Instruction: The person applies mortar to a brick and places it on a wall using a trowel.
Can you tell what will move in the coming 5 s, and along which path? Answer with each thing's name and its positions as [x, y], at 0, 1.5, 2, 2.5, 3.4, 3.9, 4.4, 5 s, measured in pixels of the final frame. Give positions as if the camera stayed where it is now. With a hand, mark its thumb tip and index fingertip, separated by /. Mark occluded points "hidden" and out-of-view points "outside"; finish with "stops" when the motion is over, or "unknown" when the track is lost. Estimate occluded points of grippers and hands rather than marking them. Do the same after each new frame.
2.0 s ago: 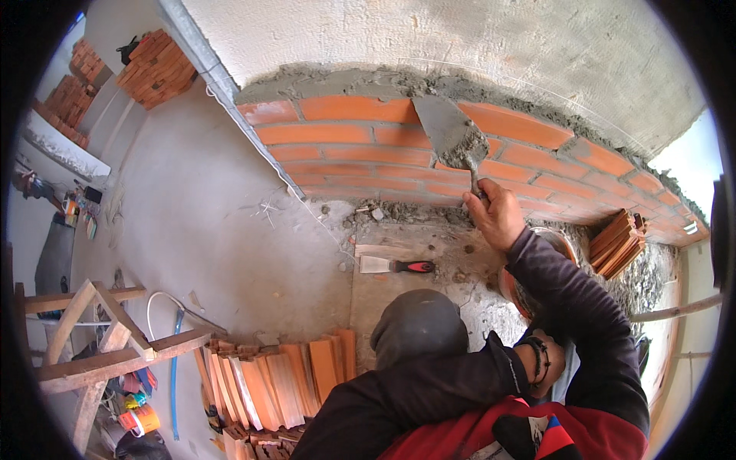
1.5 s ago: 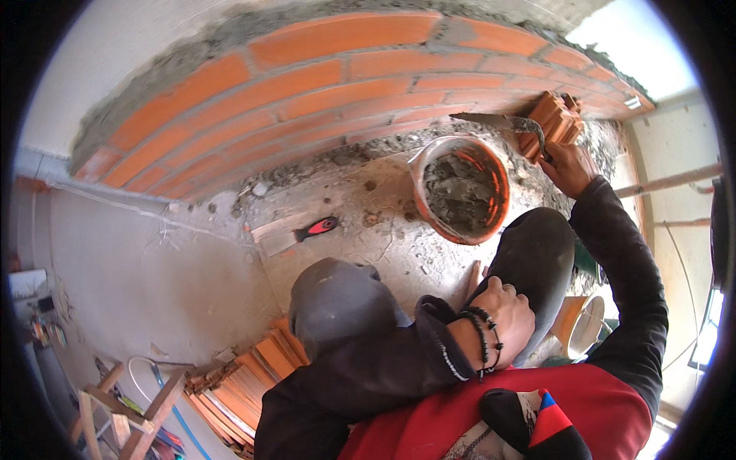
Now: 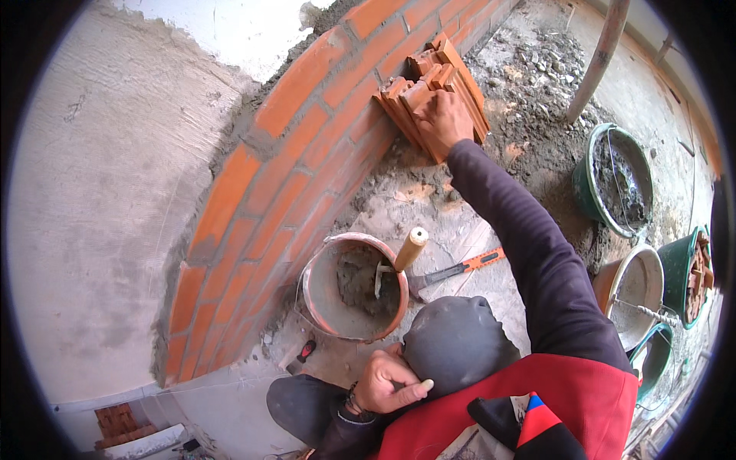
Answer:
steel trowel with wooden handle: [389, 271] [411, 272] [443, 252] [564, 174] [604, 94] [648, 151] [600, 130] [621, 148]
long grooved orange brick slab: [421, 97] [310, 326] [313, 319] [305, 323] [315, 317] [310, 325] [319, 331] [312, 334]
left hand: [429, 385]/[414, 395] [267, 328]/[287, 299] [269, 321]/[289, 293] [267, 317]/[286, 292] [274, 314]/[292, 288] [271, 324]/[291, 298] [278, 329]/[295, 302] [274, 334]/[289, 305]
right hand: [427, 118]/[441, 95] [463, 268]/[456, 260] [492, 287]/[482, 274] [569, 243]/[571, 226] [572, 104]/[574, 106] [666, 183]/[669, 176] [636, 138]/[638, 138] [658, 172]/[662, 170]

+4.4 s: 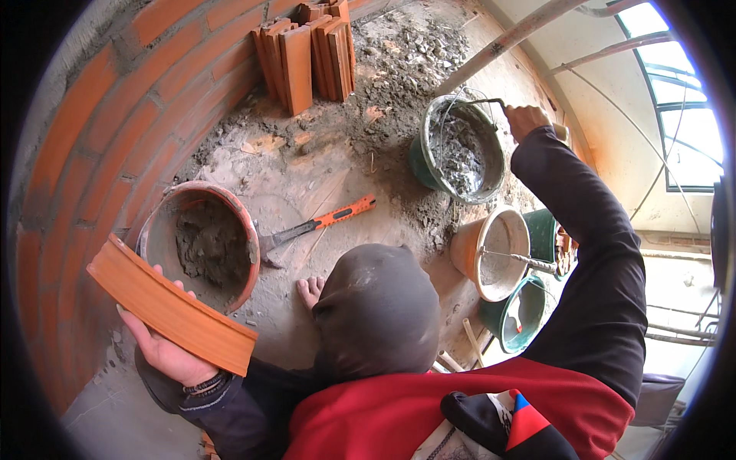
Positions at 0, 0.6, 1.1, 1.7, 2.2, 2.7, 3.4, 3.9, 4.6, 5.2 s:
steel trowel with wooden handle: [477, 106] [493, 125] [500, 141] [505, 156] [502, 175] [509, 190] [496, 165] [483, 161] [473, 180] [492, 174]
long grooved orange brick slab: [171, 307] [165, 313] [170, 307] [167, 308] [166, 313] [170, 306] [164, 308] [164, 308] [167, 303] [306, 150]
left hand: [124, 312]/[138, 270] [122, 320]/[131, 276] [123, 315]/[137, 270] [122, 316]/[131, 271] [120, 319]/[130, 273] [122, 314]/[132, 269] [119, 313]/[130, 269] [120, 312]/[133, 270] [122, 306]/[136, 265] [264, 138]/[301, 125]
right hand: [514, 118]/[515, 119] [529, 149]/[533, 149] [529, 156]/[532, 156] [496, 164]/[500, 163] [503, 182]/[510, 179] [530, 197]/[541, 202] [509, 194]/[514, 188] [515, 177]/[515, 174] [493, 192]/[500, 195] [510, 228]/[500, 222]

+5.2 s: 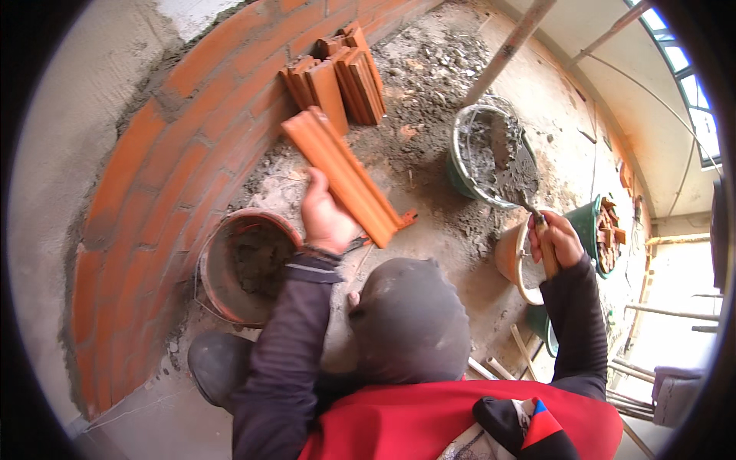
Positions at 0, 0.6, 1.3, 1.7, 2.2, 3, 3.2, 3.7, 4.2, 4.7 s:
steel trowel with wooden handle: [517, 178] [384, 178] [377, 174] [375, 172] [397, 174] [366, 119] [359, 108] [361, 136] [406, 148] [444, 176]
long grooved orange brick slab: [343, 176] [356, 192] [359, 188] [360, 189] [354, 190] [338, 191] [323, 195] [313, 214] [304, 201] [277, 206]
left hand: [304, 169]/[336, 155] [325, 190]/[348, 169] [321, 188]/[347, 163] [326, 186]/[358, 165] [316, 184]/[347, 159] [288, 171]/[336, 154] [268, 168]/[320, 153] [255, 173]/[316, 159] [240, 171]/[299, 151] [212, 183]/[254, 164]
right hand: [540, 229]/[531, 224] [418, 256]/[413, 225] [415, 261]/[413, 222] [418, 268]/[415, 231] [438, 274]/[431, 243] [422, 218]/[412, 186] [414, 214]/[400, 186] [391, 198]/[399, 191] [426, 213]/[422, 198] [476, 210]/[471, 195]

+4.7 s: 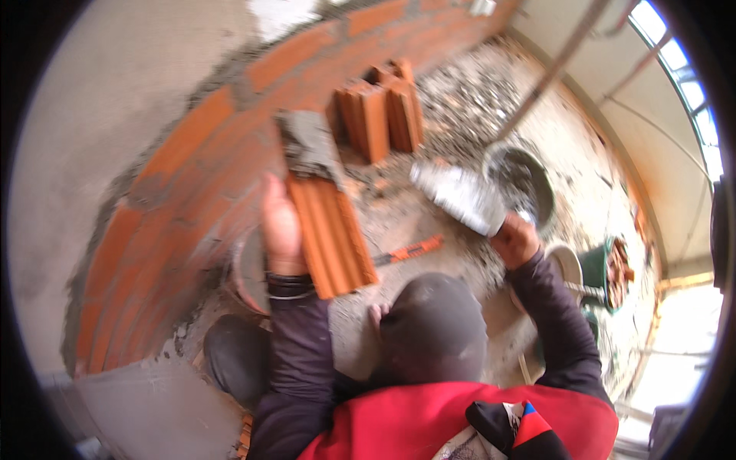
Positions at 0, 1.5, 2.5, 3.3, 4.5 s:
steel trowel with wooden handle: [469, 200] [521, 215] [525, 192] [432, 207] [428, 197]
long grooved orange brick slab: [324, 205] [309, 201] [362, 190] [346, 180] [358, 182]
left hand: [268, 175]/[309, 165] [266, 175]/[296, 162] [324, 186]/[346, 168] [306, 188]/[331, 158] [316, 185]/[344, 157]
right hand: [496, 233]/[492, 219] [542, 226]/[547, 222] [550, 243]/[538, 242] [470, 263]/[465, 234] [470, 269]/[467, 239]

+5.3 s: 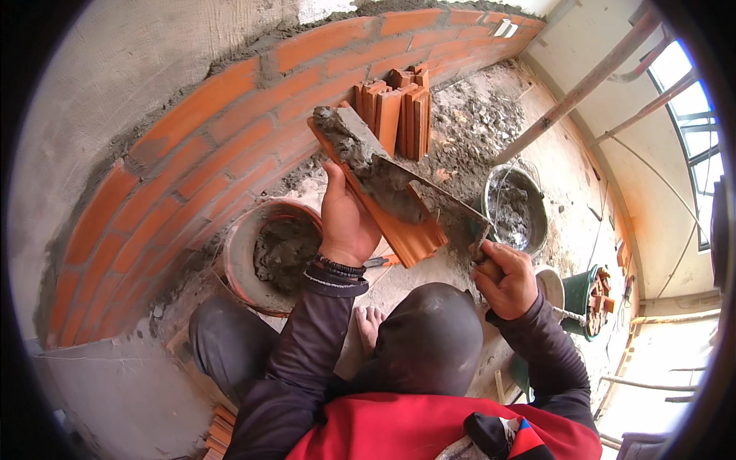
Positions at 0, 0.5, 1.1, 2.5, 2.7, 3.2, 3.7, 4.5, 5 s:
steel trowel with wooden handle: [443, 198] [430, 215] [542, 221] [530, 235] [534, 234] [432, 212] [425, 234] [315, 205] [304, 237]
long grooved orange brick slab: [377, 186] [370, 197] [326, 185] [349, 193] [354, 197] [375, 203] [362, 207] [209, 281] [123, 378]
left hand: [330, 160]/[369, 144] [319, 162]/[364, 150] [271, 160]/[315, 142] [303, 168]/[337, 155] [315, 172]/[344, 158] [327, 162]/[372, 152] [321, 169]/[363, 159] [156, 278]/[186, 236] [99, 395]/[87, 369]
right hand: [480, 273]/[482, 249] [465, 266]/[463, 250] [567, 247]/[569, 242] [546, 261]/[547, 264] [546, 276]/[542, 276] [442, 248]/[439, 232] [441, 245]/[441, 231] [391, 222]/[381, 210] [344, 198]/[343, 201]

